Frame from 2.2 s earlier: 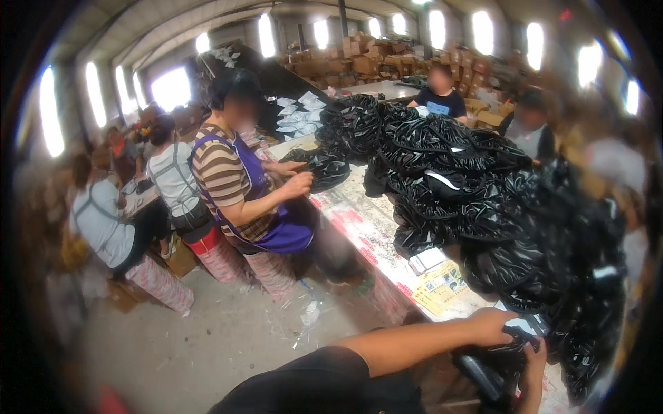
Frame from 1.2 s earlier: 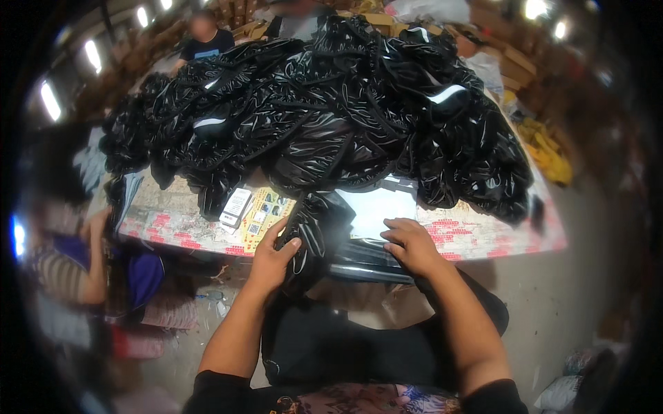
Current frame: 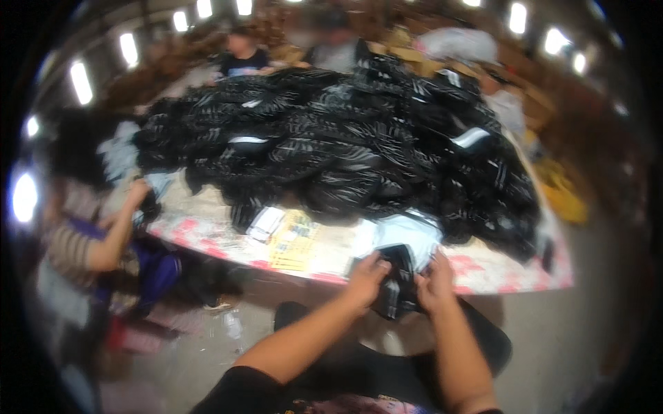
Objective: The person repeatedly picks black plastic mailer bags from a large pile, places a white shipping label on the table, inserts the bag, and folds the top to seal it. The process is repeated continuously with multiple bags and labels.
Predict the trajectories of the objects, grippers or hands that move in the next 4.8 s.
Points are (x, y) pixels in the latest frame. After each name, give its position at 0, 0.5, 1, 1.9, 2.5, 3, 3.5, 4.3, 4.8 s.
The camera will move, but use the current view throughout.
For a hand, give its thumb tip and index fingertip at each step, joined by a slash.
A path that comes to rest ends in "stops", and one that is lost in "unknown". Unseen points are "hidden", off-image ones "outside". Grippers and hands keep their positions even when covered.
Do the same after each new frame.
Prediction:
pale blue mailer bag: (406, 237) (405, 246) (409, 248) (408, 251) (397, 253) (404, 258) (406, 254) (414, 249) (279, 204)
left hand: (383, 262)/(379, 253) (388, 256)/(385, 249) (406, 255)/(403, 250) (411, 289)/(409, 287) (417, 314)/(419, 311) (365, 317)/(365, 316) (340, 299)/(362, 283) (391, 259)/(376, 237) (236, 191)/(244, 185)
right hand: (434, 248)/(428, 249) (403, 261)/(393, 264) (392, 293)/(387, 293) (431, 299)/(433, 294) (427, 315)/(423, 299) (427, 314)/(423, 304) (426, 312)/(423, 304) (434, 268)/(440, 249) (421, 282)/(420, 269)

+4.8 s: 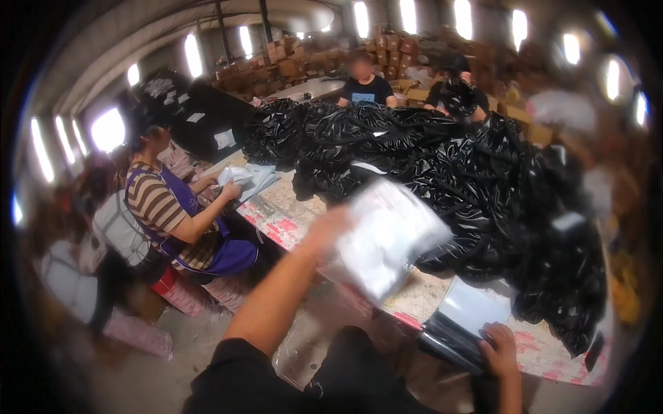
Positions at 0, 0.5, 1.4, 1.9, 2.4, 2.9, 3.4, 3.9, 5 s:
small white card: (371, 251) (370, 250) (439, 325) (451, 323) (451, 323) hidden hidden hidden hidden
yellow printed leaflet: (393, 276) (393, 276) (393, 276) (393, 276) (412, 288) (458, 336) (466, 330) (466, 330) hidden
black cover with reflective stripes: hidden (456, 242) (456, 242) (456, 242) (456, 242) (456, 242) (456, 242) (485, 244) (465, 310)
left hand: (350, 215)/(357, 211) (363, 273)/(361, 257) (413, 329)/(427, 327) (423, 310)/(425, 295) (386, 298)/(393, 289) (427, 345)/(443, 339) (463, 300)/(465, 279) (468, 244)/(465, 235) (424, 285)/(419, 279)
right hand: (483, 346)/(486, 333) (475, 348)/(474, 336) (471, 345)/(475, 326) (469, 345)/(472, 326) (470, 345)/(472, 328) (472, 343)/(478, 322) (472, 344)/(476, 325) (470, 343)/(473, 325) (514, 314)/(512, 310)

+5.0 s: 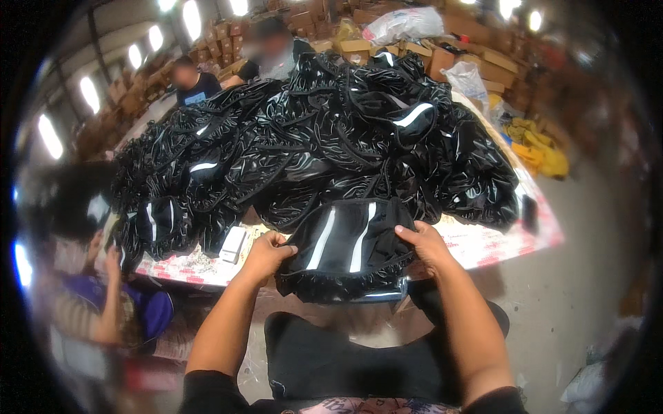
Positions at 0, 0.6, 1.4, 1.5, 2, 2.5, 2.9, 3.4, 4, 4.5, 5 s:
black cover with reflective stripes: (344, 248) (348, 243) (341, 259) (343, 256) (346, 258) (345, 260) (347, 258) (356, 251) (347, 251) (339, 257) (349, 265)
left hand: (292, 246)/(285, 243) (285, 249)/(282, 237) (280, 283)/(276, 263) (279, 281)/(274, 260) (288, 292)/(284, 272) (292, 301)/(287, 277) (288, 299)/(274, 278) (360, 279)/(358, 258) (360, 293)/(367, 279) (331, 281)/(329, 267) (344, 263)/(330, 245)
right hand: (399, 227)/(399, 223) (407, 240)/(418, 217) (353, 278)/(360, 263) (347, 261)/(357, 260) (371, 262)/(377, 257) (360, 273)/(353, 263) (350, 276)/(357, 274) (369, 289)/(358, 281) (337, 282)/(336, 262) (377, 282)/(358, 263) (368, 246)/(373, 239)

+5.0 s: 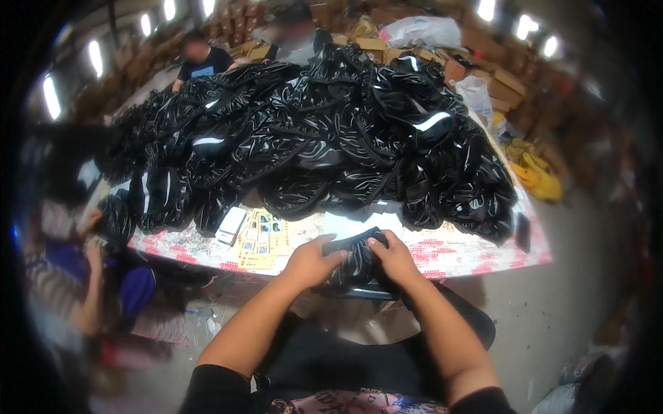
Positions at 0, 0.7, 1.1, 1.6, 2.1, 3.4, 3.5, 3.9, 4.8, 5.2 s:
black cover with reflective stripes: (355, 259) (328, 286) (313, 286) (342, 274) (356, 266) (340, 259) (339, 266) hidden hidden hidden
pale blue mailer bag: (360, 225) (364, 236) (362, 236) (360, 228) (364, 227) (363, 237) (359, 241) (353, 238) (350, 240) (340, 239)
left hand: (347, 257)/(334, 237) (309, 284)/(309, 277) (294, 279)/(292, 262) (322, 257)/(325, 246) (333, 246)/(329, 238) (332, 261)/(340, 253) (333, 264)/(336, 257) (343, 253)/(338, 242) (347, 257)/(343, 239) (352, 250)/(353, 239)
right hand: (371, 242)/(375, 236) (371, 263)/(369, 251) (379, 258)/(379, 254) (378, 249)/(377, 246) (384, 243)/(388, 236) (348, 277)/(346, 282) (360, 276)/(368, 266) (352, 278)/(348, 262) (365, 247)/(353, 248) (350, 278)/(346, 271)

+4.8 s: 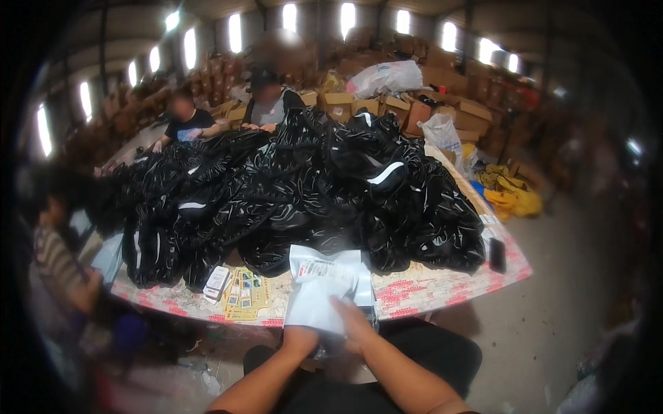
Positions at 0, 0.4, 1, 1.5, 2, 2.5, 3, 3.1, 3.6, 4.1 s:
pale blue mailer bag: (323, 290) (314, 289) (317, 295) (320, 287) (317, 289) (319, 291) (318, 290) (318, 290) (311, 298) (316, 292)
left hand: (321, 304)/(317, 289) (326, 298)/(327, 288) (333, 332)/(328, 319) (327, 328)/(323, 315) (340, 333)/(339, 326) (349, 344)/(350, 339) (347, 342)/(348, 337) (345, 341)/(346, 336) (228, 346)/(227, 339) (284, 334)/(290, 323)
right hand: (335, 294)/(327, 297) (327, 324)/(324, 318) (335, 324)/(334, 321) (345, 322)/(346, 315) (350, 336)/(356, 319) (358, 340)/(354, 327) (356, 338)/(352, 330) (357, 338)/(354, 331) (355, 344)/(348, 338) (351, 337)/(347, 331)

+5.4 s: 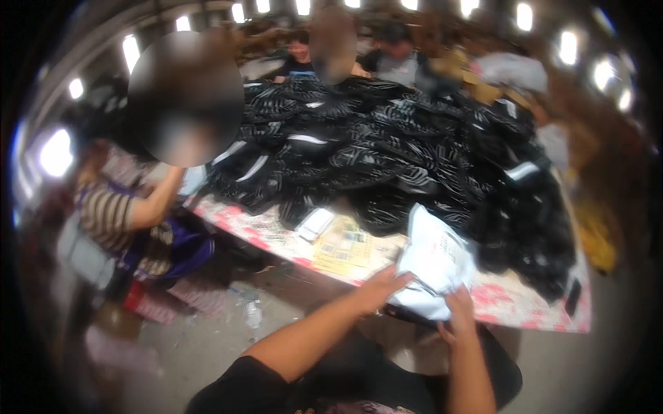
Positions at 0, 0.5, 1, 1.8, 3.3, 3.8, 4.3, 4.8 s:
pale blue mailer bag: (434, 261) (223, 98) hidden hidden hidden hidden hidden hidden
yellow printed leaflet: (342, 246) (342, 246) (342, 246) (360, 256) (451, 283) stops
small white card: (315, 224) (315, 224) (315, 224) (315, 224) (315, 224) (318, 221) (321, 220) (424, 286)
left hand: (410, 275)/(411, 265) (196, 148)/(208, 146) (350, 277)/(349, 258) (330, 262)/(334, 255) (373, 278)/(378, 269) (307, 239)/(303, 231) (309, 239)/(306, 230) (398, 298)/(411, 291)
right hand: (445, 291)/(444, 273) (450, 295)/(452, 284) (443, 305)/(438, 292) (439, 303)/(435, 290) (441, 303)/(437, 287) (442, 303)/(436, 287) (438, 302)/(434, 284) (440, 303)/(439, 280)

